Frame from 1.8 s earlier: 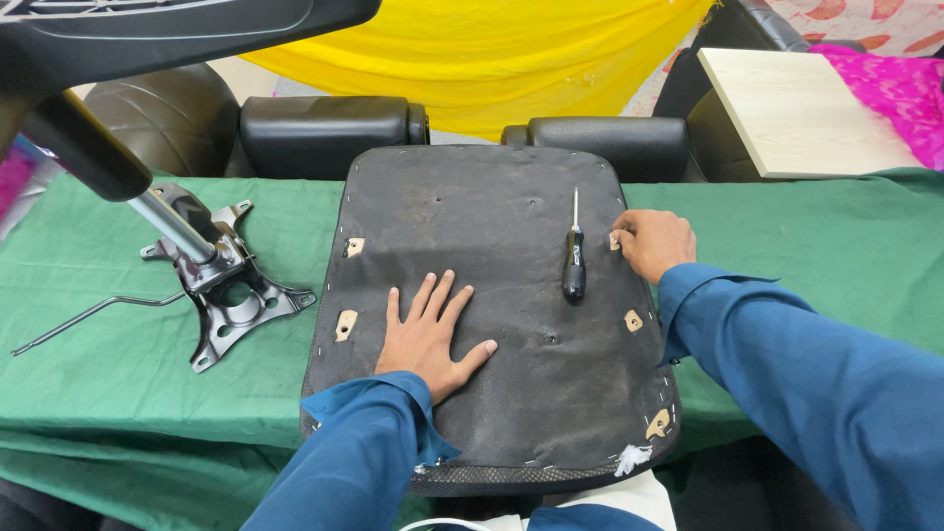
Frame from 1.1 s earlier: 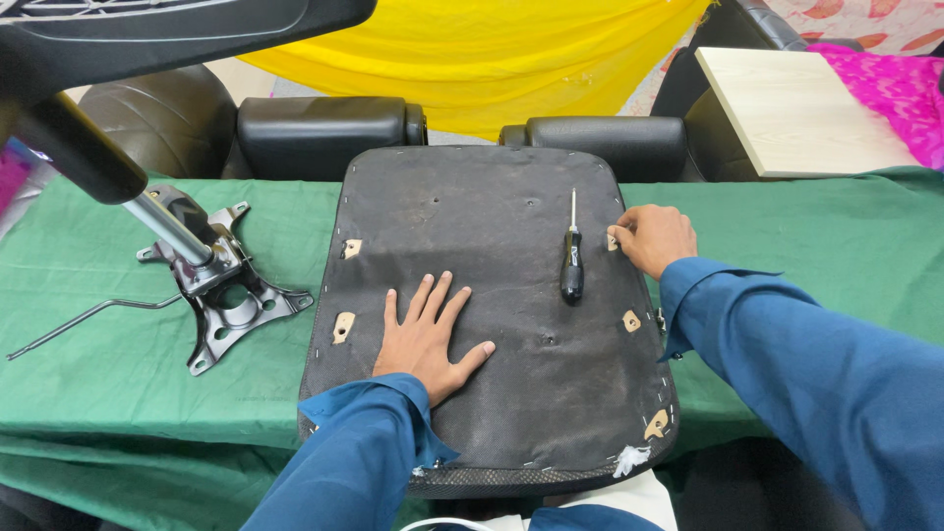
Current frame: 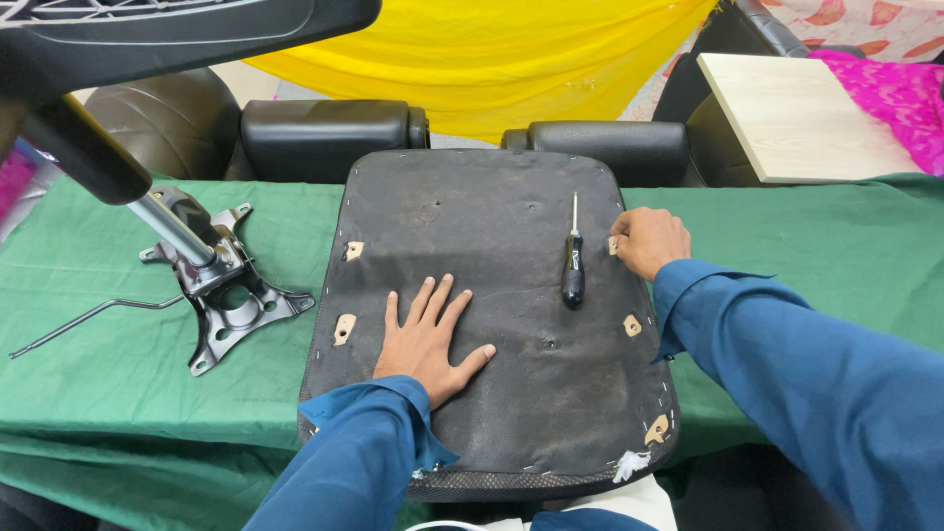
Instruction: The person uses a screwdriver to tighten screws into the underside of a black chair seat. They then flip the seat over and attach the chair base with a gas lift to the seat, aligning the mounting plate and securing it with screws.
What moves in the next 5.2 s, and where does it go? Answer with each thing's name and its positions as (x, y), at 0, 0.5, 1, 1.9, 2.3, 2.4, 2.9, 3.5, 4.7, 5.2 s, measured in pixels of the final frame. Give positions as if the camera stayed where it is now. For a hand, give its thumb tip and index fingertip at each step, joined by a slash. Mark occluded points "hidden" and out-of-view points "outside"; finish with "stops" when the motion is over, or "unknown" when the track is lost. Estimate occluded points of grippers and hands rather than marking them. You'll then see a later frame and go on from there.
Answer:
black-handled screwdriver: (572, 261) (572, 261) (572, 261) (572, 261) (572, 261) (572, 261) (572, 261) (572, 261) (763, 281) (749, 303)
silver screw: (615, 240) (619, 240) (618, 239) (624, 235) (649, 254) (668, 259) (684, 305) (711, 308) stops
right hand: (617, 239)/(616, 232) (613, 244)/(623, 239) (615, 241)/(615, 238) (628, 233)/(623, 226) (652, 261)/(647, 250) (671, 263)/(668, 251) (695, 308)/(695, 297) (647, 270)/(652, 258) (745, 311)/(744, 290) (736, 309)/(740, 288)

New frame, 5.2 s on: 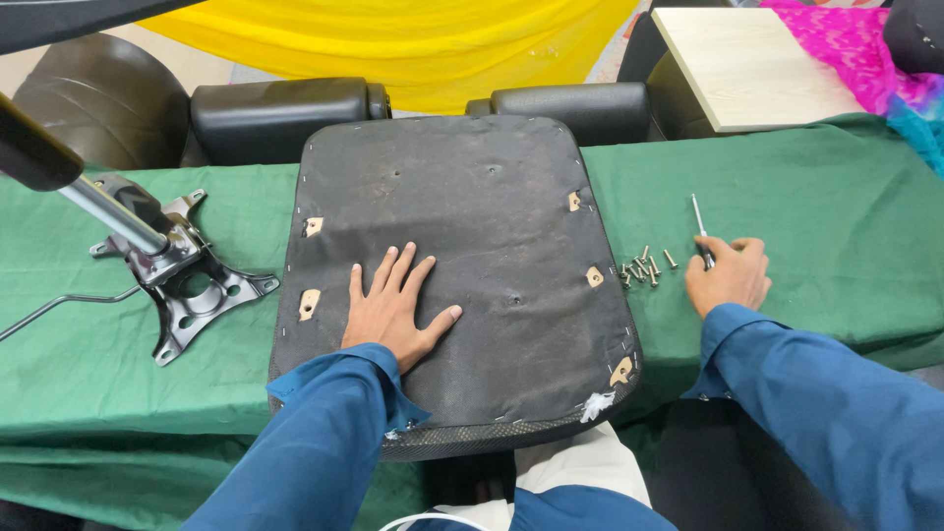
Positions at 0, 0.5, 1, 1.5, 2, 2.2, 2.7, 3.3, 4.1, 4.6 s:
black chair seat: (450, 270) (453, 271) (455, 271) (476, 277) (476, 262) (480, 243) (465, 228) (512, 255) (488, 185) (479, 257)
right hand: (695, 260)/(698, 239) (595, 264)/(624, 250) (585, 251)/(607, 278) (620, 230)/(649, 259) (685, 194)/(714, 203) (668, 225)/(696, 236) (646, 222)/(626, 224) (721, 197)/(707, 198) (623, 204)/(597, 201) (647, 215)/(622, 219)

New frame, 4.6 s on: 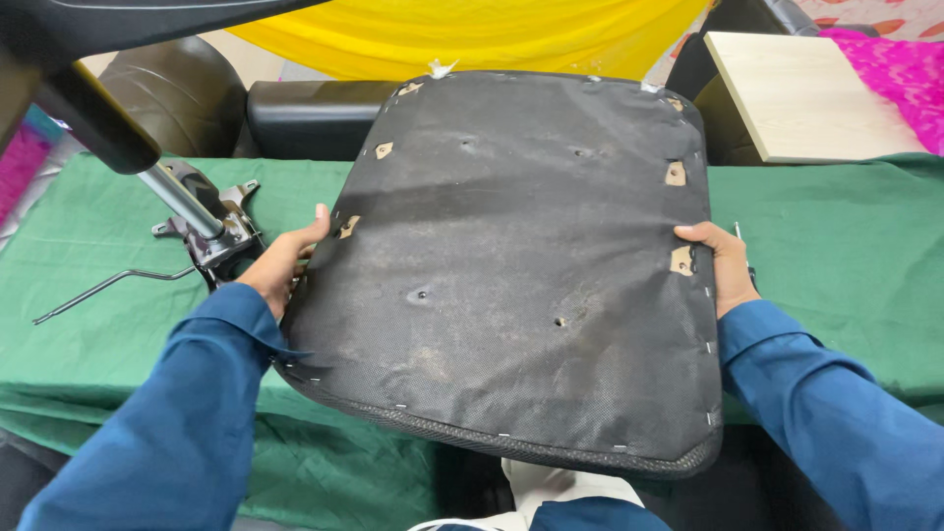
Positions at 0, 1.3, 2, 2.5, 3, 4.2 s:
black chair seat: (513, 258) (490, 268) (487, 260) stops
left hand: (322, 206)/(319, 238) (359, 281)/(312, 292) (423, 294)/(366, 248) (453, 337)/(424, 296) (445, 337)/(425, 318) (443, 337)/(424, 315)
right hand: (683, 231)/(657, 234) (614, 264)/(637, 240) (556, 310)/(604, 252) (559, 328)/(590, 270) (556, 330)/(559, 300) (562, 298)/(569, 296)

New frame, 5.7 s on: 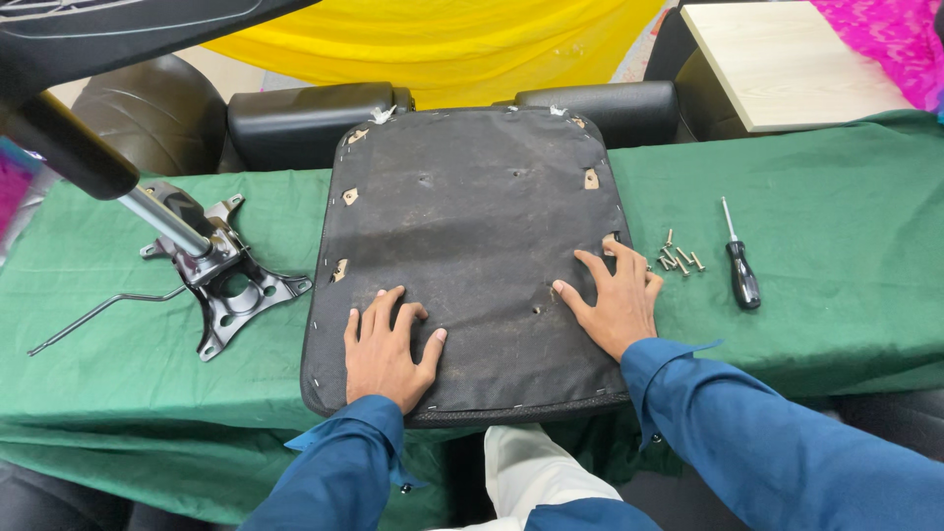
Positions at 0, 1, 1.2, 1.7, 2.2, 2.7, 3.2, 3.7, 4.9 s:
black chair seat: (472, 257) (472, 257) (472, 257) (472, 257) (471, 263) (482, 257) (504, 252) (492, 274) (435, 239)
left hand: (440, 335)/(421, 315) (439, 334)/(415, 314) (439, 335)/(416, 314) (432, 324)/(408, 296) (368, 245)/(315, 256) (361, 230)/(344, 249) (368, 255)/(365, 270) (372, 303)/(354, 319) (362, 165)/(321, 143)
right hand: (559, 289)/(577, 257) (589, 272)/(611, 237) (588, 268)/(627, 237) (583, 269)/(636, 245) (590, 260)/(635, 256) (606, 221)/(648, 228) (612, 188)/(649, 177) (585, 210)/(620, 182) (584, 259)/(583, 297)

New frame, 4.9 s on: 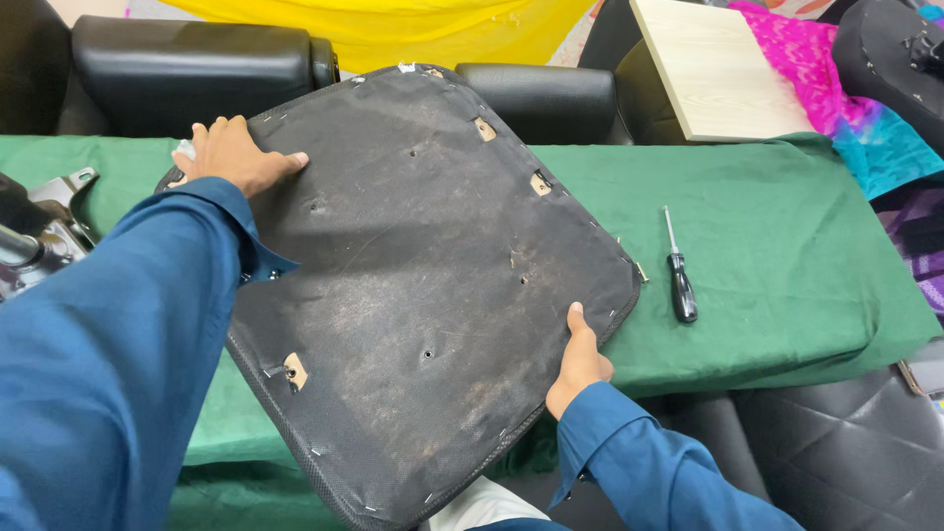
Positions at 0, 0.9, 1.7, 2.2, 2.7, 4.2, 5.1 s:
black chair seat: (406, 280) (422, 269) (485, 321) (472, 313) (476, 316) (497, 348) (497, 348)
chair base with gas lift and mounting plate: (15, 245) (15, 245) (15, 245) (15, 245) (15, 245) (16, 257) outside
left hand: (302, 162)/(241, 126) (291, 143)/(232, 146) (314, 322)/(242, 340) (307, 305)/(233, 323) (299, 308)/(214, 316) outside outside
right hand: (579, 304)/(569, 337) (612, 260)/(609, 281) (600, 203)/(614, 213) (592, 208)/(609, 219) (598, 232)/(611, 219) (482, 330)/(486, 300) (483, 302)/(490, 272)

